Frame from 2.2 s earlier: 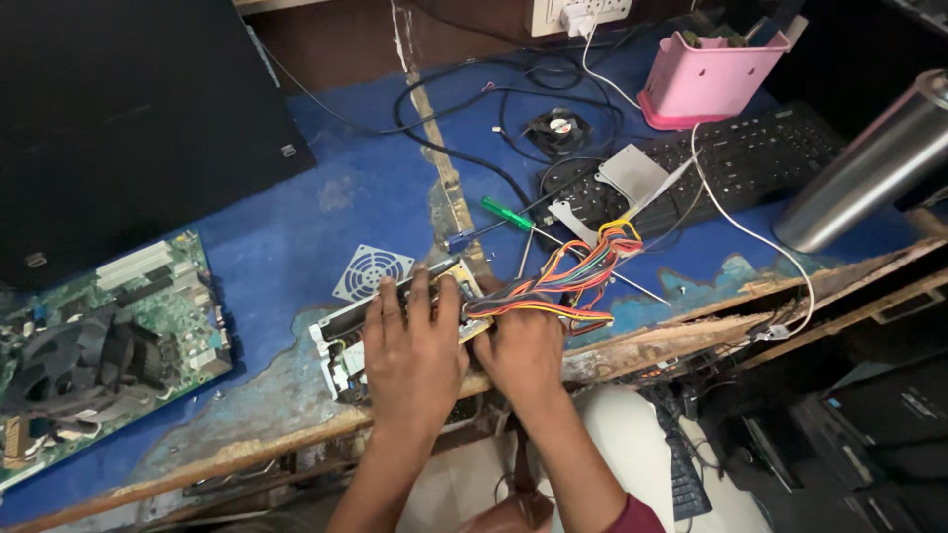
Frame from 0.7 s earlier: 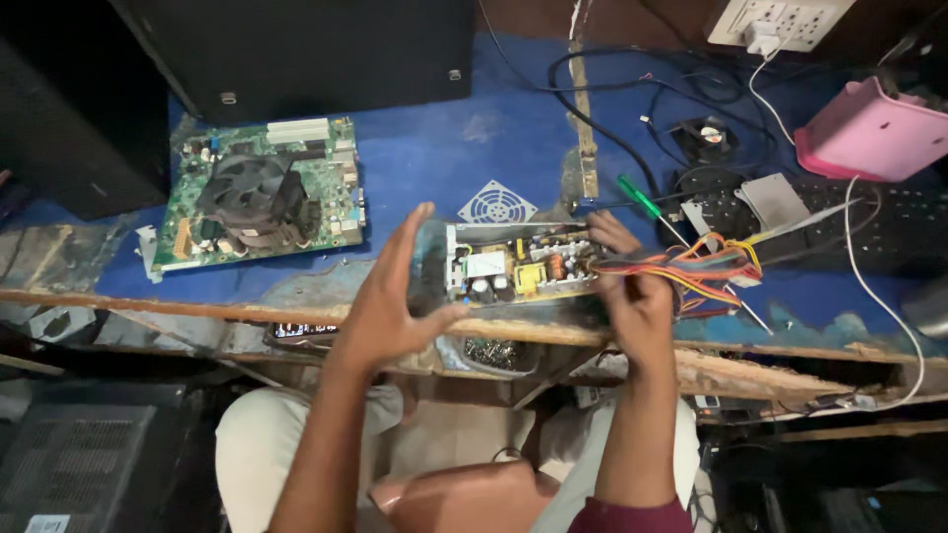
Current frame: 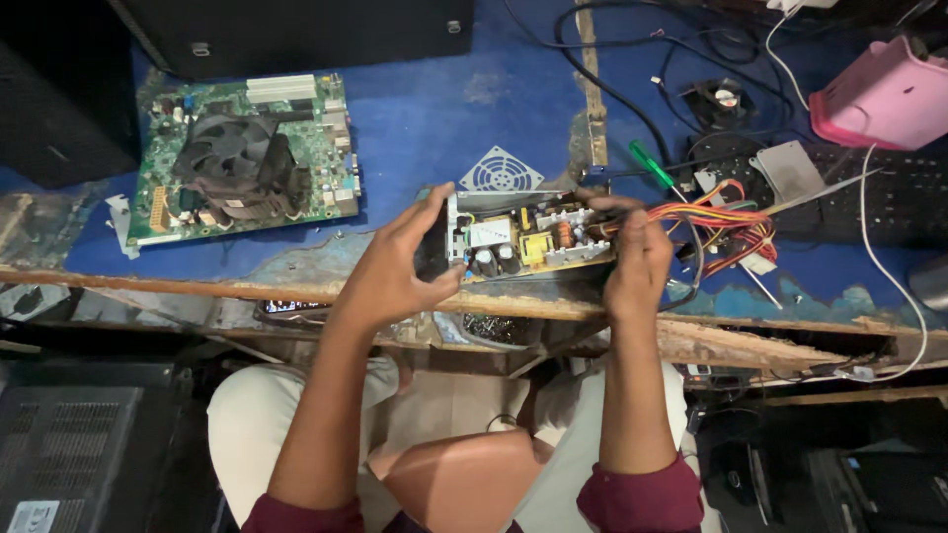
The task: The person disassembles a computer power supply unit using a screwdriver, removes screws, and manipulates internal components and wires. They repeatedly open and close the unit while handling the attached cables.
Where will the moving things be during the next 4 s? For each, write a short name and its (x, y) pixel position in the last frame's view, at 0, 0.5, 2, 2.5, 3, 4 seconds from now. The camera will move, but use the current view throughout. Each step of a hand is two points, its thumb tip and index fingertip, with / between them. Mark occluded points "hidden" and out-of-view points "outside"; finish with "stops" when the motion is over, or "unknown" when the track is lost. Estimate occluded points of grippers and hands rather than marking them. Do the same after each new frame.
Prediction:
open power supply unit with colored wires: (530, 234) (526, 237) (540, 233) (562, 287) (532, 299) (515, 314)
left hand: (459, 275)/(446, 180) (471, 292)/(441, 181) (482, 297)/(453, 215) (542, 263)/(508, 176) (520, 234)/(519, 199) (505, 217)/(518, 222)
right hand: (641, 211)/(596, 206) (632, 206)/(589, 205) (611, 220)/(628, 196) (612, 229)/(616, 219) (602, 253)/(581, 249) (565, 269)/(551, 270)

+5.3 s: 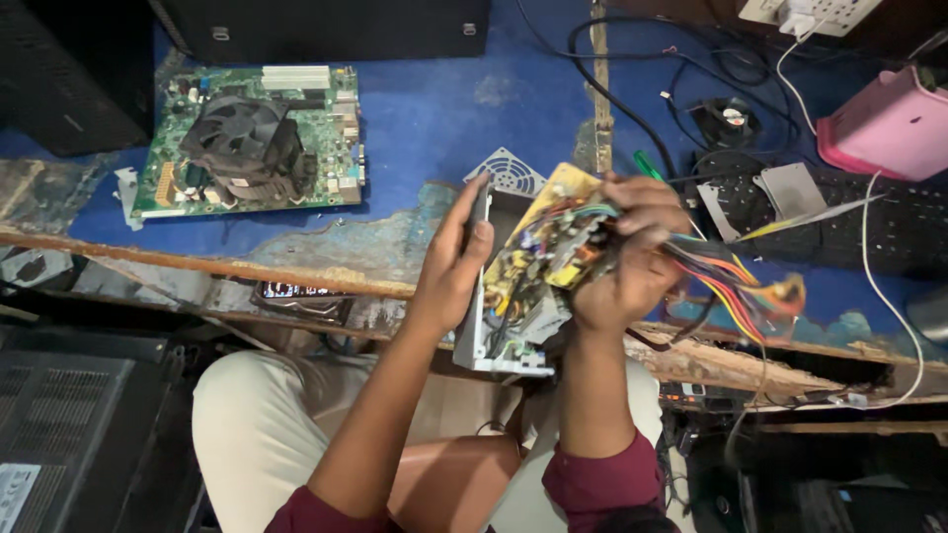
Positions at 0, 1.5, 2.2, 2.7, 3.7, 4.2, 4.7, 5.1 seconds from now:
open power supply unit with colored wires: (533, 274) (486, 250) (486, 245) (485, 244) (467, 233) (477, 227) (485, 241) (497, 250)
left hand: (484, 222)/(481, 178) (424, 307)/(401, 202) (417, 305)/(398, 180) (416, 303)/(394, 199) (409, 299)/(393, 197) (412, 300)/(399, 201) (426, 304)/(407, 218) (425, 312)/(411, 225)
right hand: (656, 226)/(624, 226) (607, 199)/(590, 226) (576, 221)/(567, 216) (575, 323)/(589, 280) (416, 265)/(392, 219) (408, 266)/(393, 227) (440, 322)/(426, 275) (488, 317)/(471, 274)

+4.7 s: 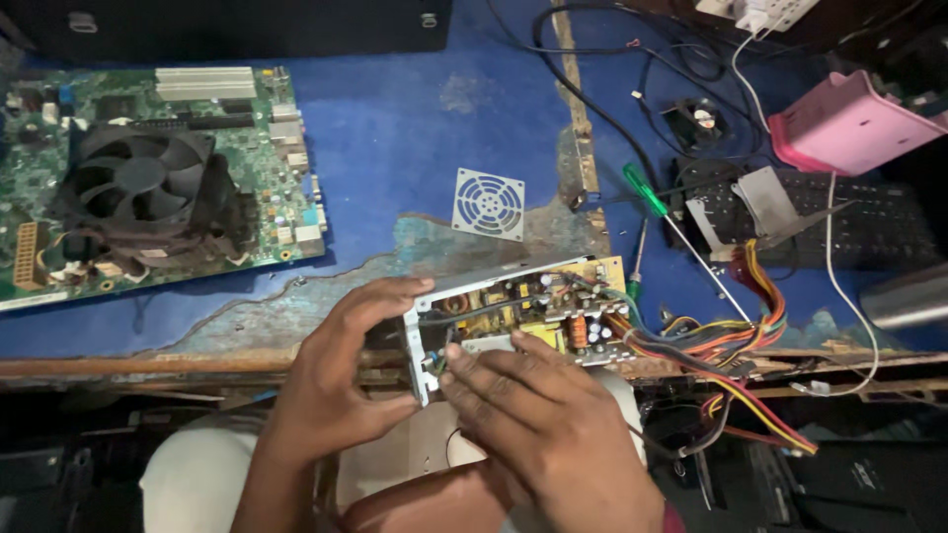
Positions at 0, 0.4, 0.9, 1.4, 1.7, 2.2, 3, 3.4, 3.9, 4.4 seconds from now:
open power supply unit with colored wires: (511, 323) (519, 326) (517, 330) (513, 327) (496, 328) (473, 326) (498, 337) (504, 339) (508, 341) (499, 337)
left hand: (435, 396)/(410, 306) (433, 403)/(419, 317) (434, 403)/(417, 319) (433, 399)/(411, 315) (422, 398)/(396, 314) (432, 401)/(351, 286) (555, 412)/(385, 317) (562, 409)/(390, 311) (566, 416)/(404, 321) (544, 413)/(402, 310)
right hand: (473, 437)/(450, 382) (540, 434)/(519, 387) (615, 330)/(616, 268) (615, 356)/(585, 298) (610, 357)/(564, 309) (530, 309)/(538, 289) (568, 274)/(560, 254) (571, 272)/(563, 255) (576, 275)/(568, 256) (572, 280)/(564, 261)

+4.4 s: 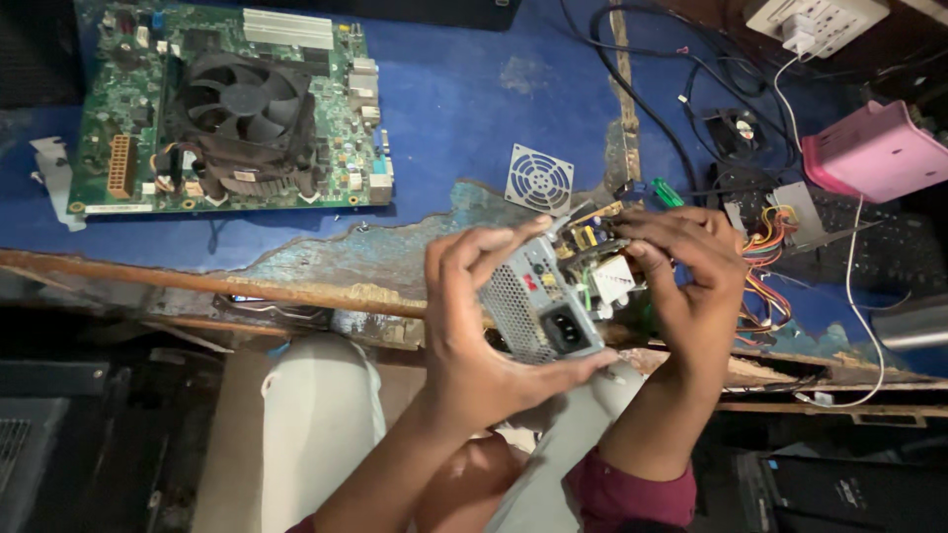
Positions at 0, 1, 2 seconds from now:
open power supply unit with colored wires: (566, 284) (514, 261) (537, 274)
left hand: (612, 351)/(501, 237) (427, 317)/(424, 208) (442, 327)/(447, 244)
right hand: (631, 245)/(627, 226) (572, 282)/(592, 251) (614, 333)/(651, 284)

